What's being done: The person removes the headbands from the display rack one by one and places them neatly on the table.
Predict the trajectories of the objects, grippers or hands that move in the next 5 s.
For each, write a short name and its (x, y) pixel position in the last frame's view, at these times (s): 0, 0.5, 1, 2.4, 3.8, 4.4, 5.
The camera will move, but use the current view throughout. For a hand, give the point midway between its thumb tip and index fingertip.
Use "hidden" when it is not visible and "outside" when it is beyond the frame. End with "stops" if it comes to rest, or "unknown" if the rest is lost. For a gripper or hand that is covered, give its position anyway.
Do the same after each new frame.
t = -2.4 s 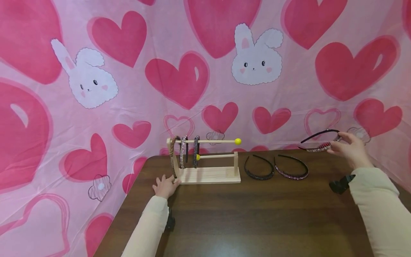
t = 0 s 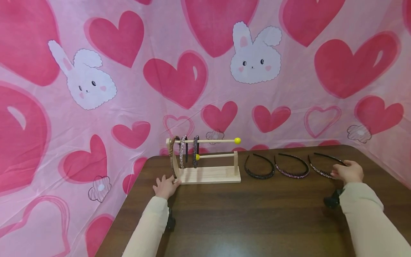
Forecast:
right hand: (343, 165) (340, 136) (308, 110) (228, 112) (193, 139) (190, 143) (189, 143)

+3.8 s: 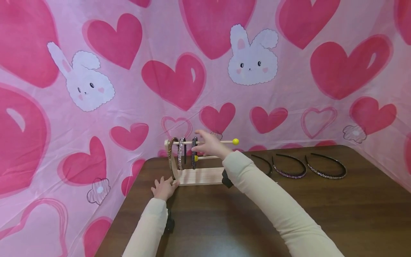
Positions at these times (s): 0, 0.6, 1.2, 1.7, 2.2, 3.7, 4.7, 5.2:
dark gray toothed headband: (195, 153) (194, 153) (194, 152) (201, 148) (209, 147) (239, 136) (260, 158) (263, 170)
right hand: (192, 140) (189, 144) (188, 144) (196, 138) (206, 135) (246, 126) (271, 149) (272, 163)

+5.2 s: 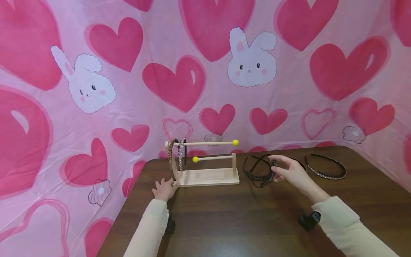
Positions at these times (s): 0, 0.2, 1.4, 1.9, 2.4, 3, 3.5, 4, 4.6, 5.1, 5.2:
dark gray toothed headband: (263, 171) (264, 175) (268, 196) (270, 200) stops
right hand: (271, 163) (272, 168) (282, 205) (283, 215) (282, 219) (277, 199) (272, 173) (261, 148) (234, 128) (214, 124) (211, 124)

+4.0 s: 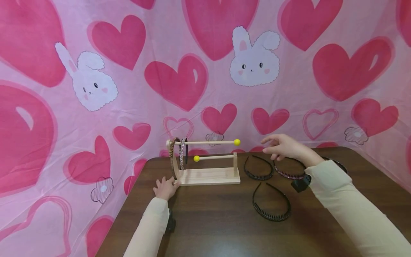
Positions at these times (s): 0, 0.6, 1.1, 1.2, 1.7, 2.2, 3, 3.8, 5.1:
black headband with silver-pink rhinestones: (183, 153) (183, 153) (183, 153) (183, 153) (183, 153) (183, 153) (183, 154) (190, 149) (208, 137)
right hand: (263, 148) (236, 127) (216, 123) (213, 123) (199, 130) (187, 140) (177, 147) (185, 142) (208, 130)

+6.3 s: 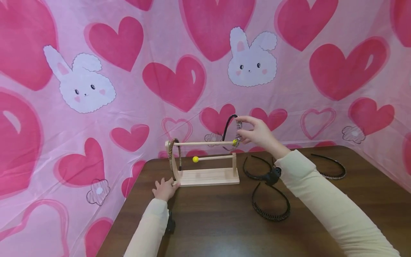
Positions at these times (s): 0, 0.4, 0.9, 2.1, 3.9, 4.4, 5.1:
black headband with silver-pink rhinestones: (232, 133) (242, 134) (257, 137) (292, 161) (312, 200) stops
right hand: (236, 126) (249, 125) (265, 129) (303, 153) (331, 216) (328, 213) (304, 171)

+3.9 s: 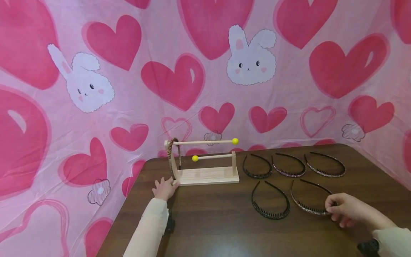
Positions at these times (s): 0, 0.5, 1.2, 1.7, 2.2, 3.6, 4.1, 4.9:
right hand: (331, 214) (328, 211) (304, 169) (280, 141) (261, 128) (198, 119) (182, 131) (165, 148)

